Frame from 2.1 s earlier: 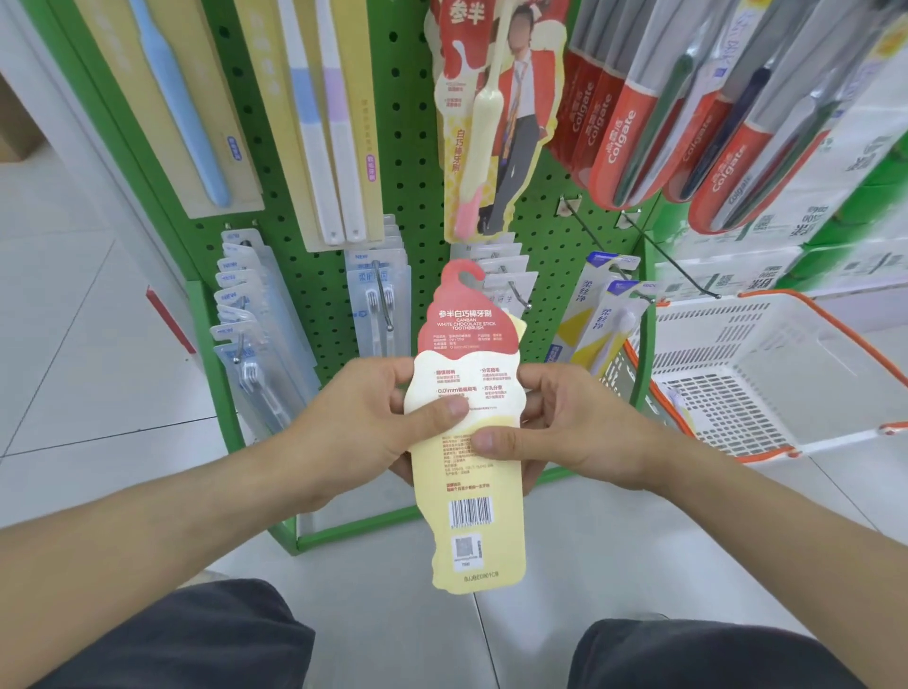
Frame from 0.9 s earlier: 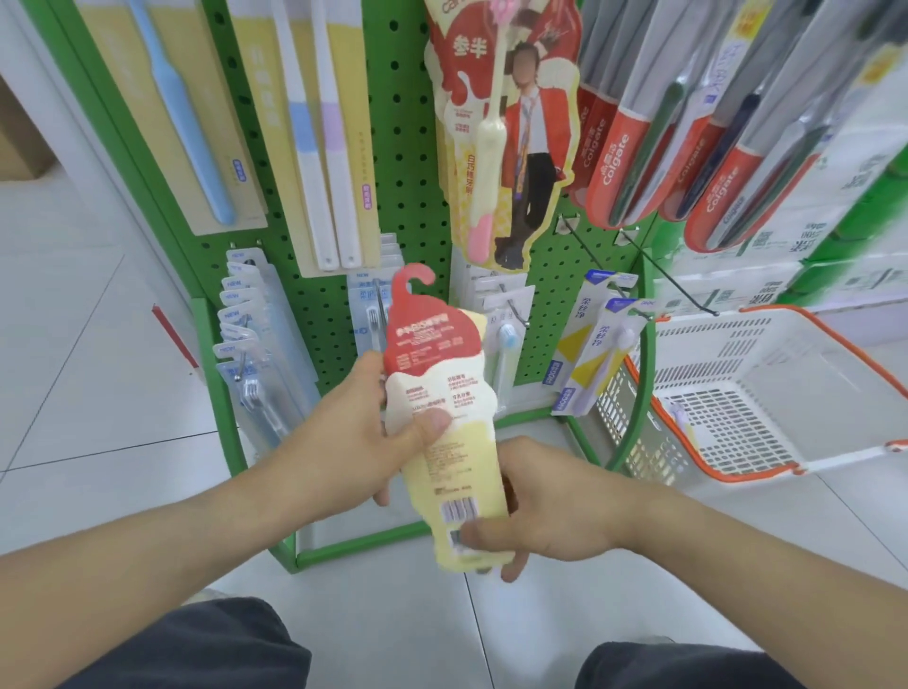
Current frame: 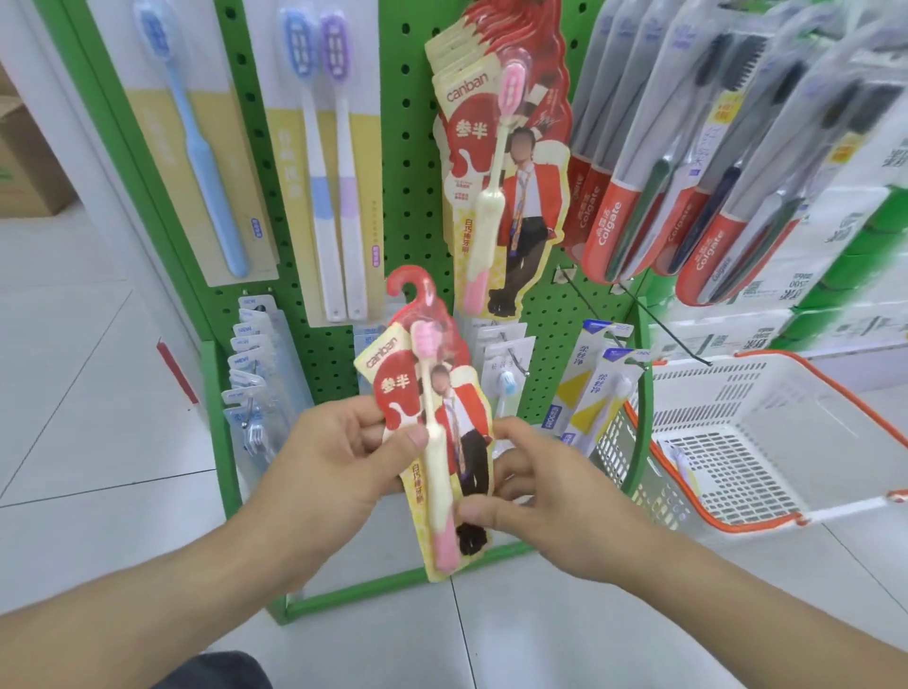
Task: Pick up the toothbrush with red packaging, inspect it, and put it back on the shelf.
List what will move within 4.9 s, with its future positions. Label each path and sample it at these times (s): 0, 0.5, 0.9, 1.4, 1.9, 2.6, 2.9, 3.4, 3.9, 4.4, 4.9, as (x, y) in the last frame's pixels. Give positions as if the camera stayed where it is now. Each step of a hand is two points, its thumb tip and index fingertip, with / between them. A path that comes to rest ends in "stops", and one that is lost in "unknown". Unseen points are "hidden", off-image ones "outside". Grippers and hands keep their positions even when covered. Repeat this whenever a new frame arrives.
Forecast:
red Canban toothbrush pack: (437, 426) (497, 325) (522, 229) (540, 221) (506, 244) (506, 205) stops
red Canban toothbrush pack: (502, 182) (502, 182) hidden hidden hidden (538, 189) (587, 167) (616, 330) (487, 538) (479, 572) (494, 575)
left hand: (419, 436)/(440, 424) (475, 316)/(488, 306) (486, 199)/(508, 185) (509, 188)/(530, 173) (479, 199)/(493, 193) (463, 220)/(487, 152) (468, 231)/(492, 115) (466, 254)/(494, 181) (505, 469)/(501, 476) (472, 489)/(464, 502) (497, 461)/(470, 508)
right hand: (453, 506)/(462, 439) (547, 343)/(502, 378) (591, 238)/(543, 311) (606, 237)/(551, 310) (595, 232)/(545, 298) outside outside (739, 107)/(728, 96) (517, 399)/(520, 419) (514, 452)/(500, 436) (511, 456)/(499, 450)

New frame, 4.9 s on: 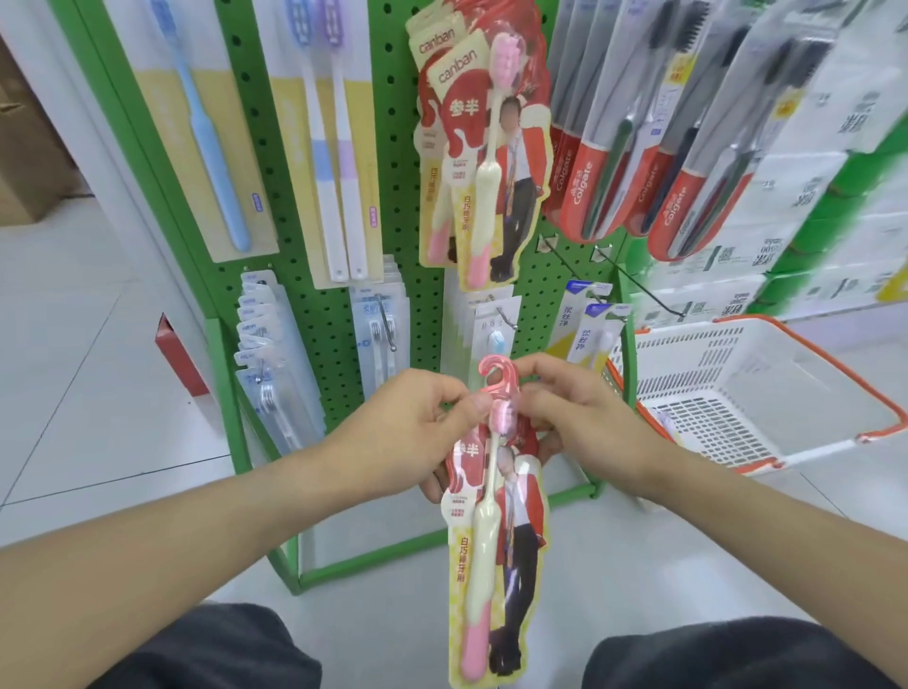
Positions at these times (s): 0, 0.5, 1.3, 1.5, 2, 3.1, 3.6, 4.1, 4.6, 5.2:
red Canban toothbrush pack: (495, 523) (501, 476) (505, 488) (503, 511) (514, 486) (499, 472) (493, 461) (497, 462) (485, 433) (463, 404)
left hand: (491, 396)/(469, 441) (480, 416)/(481, 411) (502, 422)/(490, 399) (488, 406)/(494, 405) (472, 399)/(491, 395) (483, 447)/(495, 465) (475, 444)/(488, 451) (489, 443)/(488, 442) (488, 449)/(484, 423) (467, 437)/(464, 409)
right hand: (504, 395)/(493, 391) (486, 408)/(490, 399) (516, 394)/(498, 419) (522, 414)/(502, 425) (489, 421)/(510, 410) (482, 470)/(522, 480) (480, 485)/(488, 450) (485, 490)/(490, 464) (486, 497)/(487, 458) (475, 508)/(473, 470)

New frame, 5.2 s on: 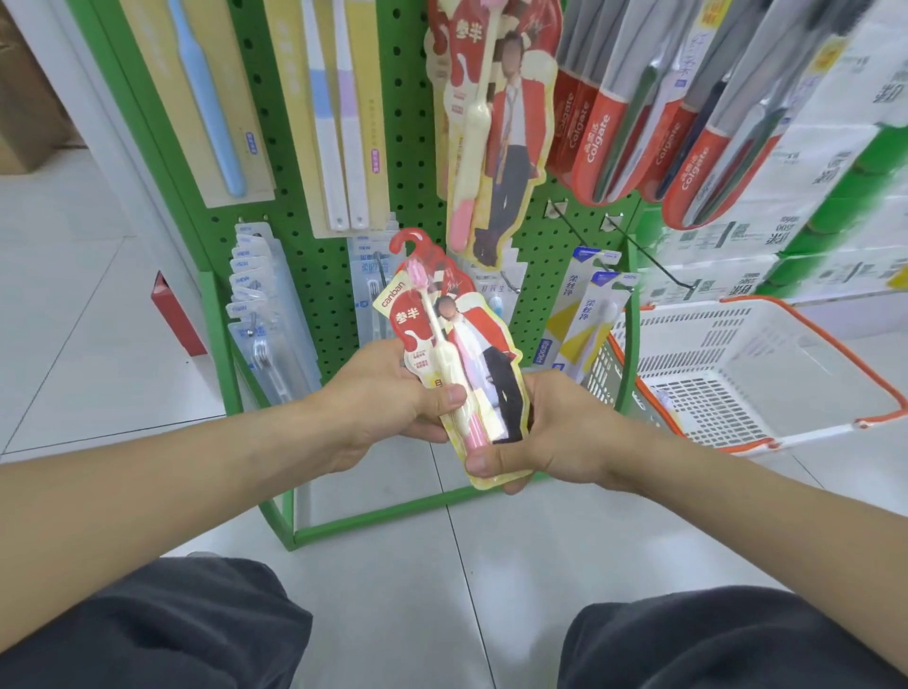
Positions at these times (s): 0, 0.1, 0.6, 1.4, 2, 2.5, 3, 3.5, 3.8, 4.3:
red Canban toothbrush pack: (461, 367) (460, 367) (457, 371) (471, 417) (468, 425) (473, 453) (465, 477) (465, 463) (469, 425) (469, 404)
left hand: (463, 400)/(462, 372) (458, 399)/(454, 371) (460, 412)/(458, 387) (462, 449)/(497, 404) (455, 349)/(467, 391) (459, 390)/(465, 417) (467, 409)/(463, 438) (453, 380)/(458, 412) (440, 361)/(446, 390) (469, 344)/(473, 361)
right hand: (468, 470)/(468, 433) (464, 480)/(469, 434) (468, 471)/(490, 465) (477, 410)/(458, 378) (477, 428)/(475, 420) (520, 337)/(522, 347) (510, 341)/(527, 364) (492, 447)/(489, 386) (488, 449)/(476, 396) (501, 526)/(461, 476)

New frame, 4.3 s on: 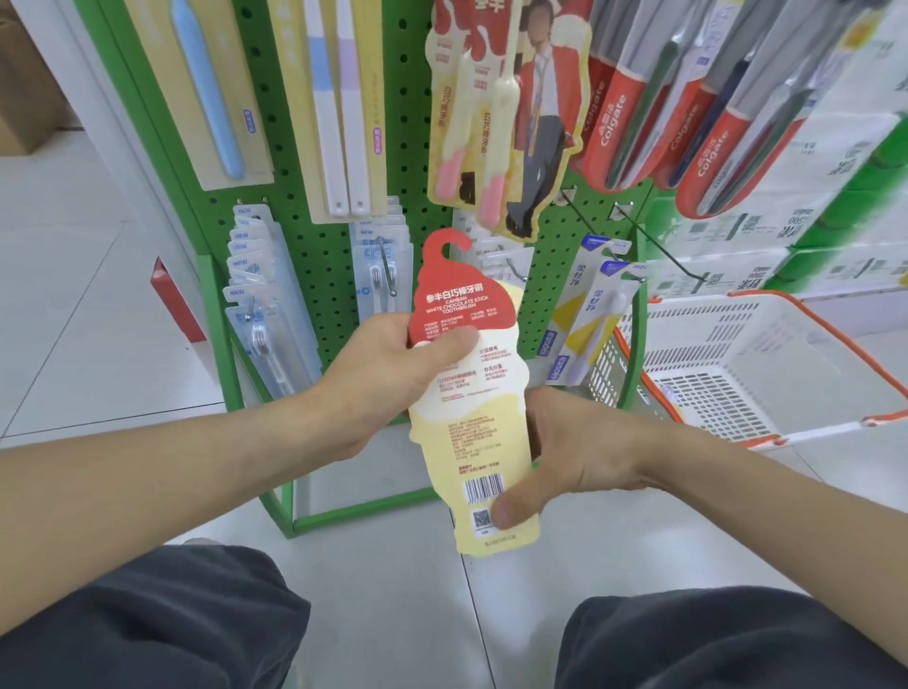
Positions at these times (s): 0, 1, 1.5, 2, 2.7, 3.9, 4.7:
red Canban toothbrush pack: (472, 395) (468, 402) (456, 372) (470, 311) (529, 91) (505, 72) (519, 74)
red Canban toothbrush pack: hidden hidden hidden hidden hidden outside (514, 397)
left hand: (473, 332)/(477, 351) (465, 370)/(447, 373) (471, 351)/(454, 374) (452, 249)/(477, 161) (492, 1)/outside outside (511, 260)/(525, 242)
right hand: (503, 521)/(463, 469) (505, 462)/(448, 378) (473, 400)/(488, 358) (494, 314)/(528, 248) (564, 90)/outside outside (518, 253)/(504, 270)

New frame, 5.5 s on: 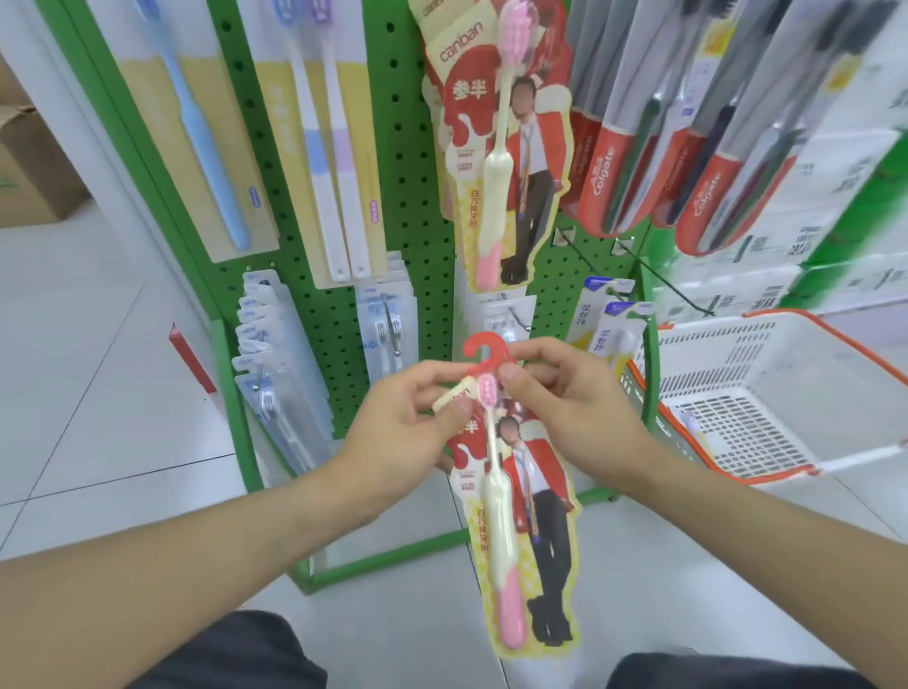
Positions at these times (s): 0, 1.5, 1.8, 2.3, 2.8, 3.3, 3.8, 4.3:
red Canban toothbrush pack: (514, 490) (485, 441) (482, 418) (471, 442) (463, 461) (453, 476) (461, 522) (451, 518)
left hand: (471, 402)/(481, 379) (452, 497)/(471, 485) (458, 497)/(482, 467) (472, 517)/(476, 482) (462, 493)/(436, 456) (455, 470)/(420, 398) (484, 508)/(494, 426) (456, 492)/(455, 448)
right hand: (496, 356)/(488, 356) (488, 443)/(486, 422) (484, 458)/(492, 422) (477, 500)/(468, 449) (480, 457)/(475, 454) (476, 448)/(483, 441) (480, 426)/(497, 410) (484, 411)/(518, 392)

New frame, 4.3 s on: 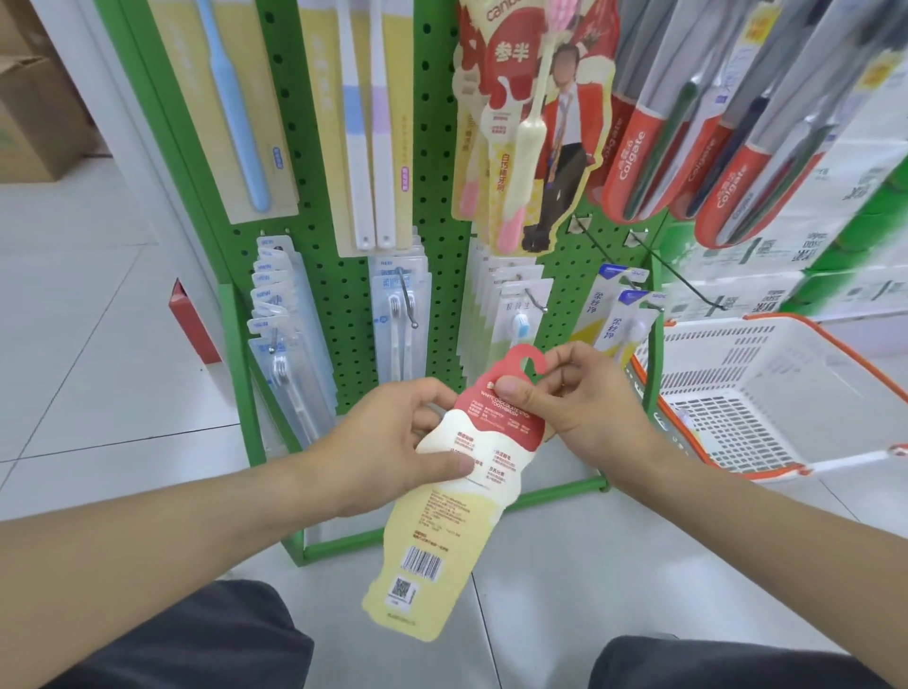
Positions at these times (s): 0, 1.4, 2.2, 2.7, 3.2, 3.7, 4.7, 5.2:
red Canban toothbrush pack: (461, 490) (456, 406) (456, 437) (479, 380) (551, 206) (549, 110) (518, 125) (519, 126)
left hand: (468, 465)/(468, 423) (443, 388)/(419, 362) (520, 425)/(463, 318) (448, 399)/(488, 383) (524, 190)/(530, 115) (509, 72)/outside (471, 179)/(464, 91) (473, 178)/(468, 93)
right hand: (500, 387)/(532, 372) (480, 515)/(465, 498) (455, 491)/(440, 451) (477, 392)/(518, 354) (569, 218)/(598, 137) (555, 158)/(655, 17) outside outside

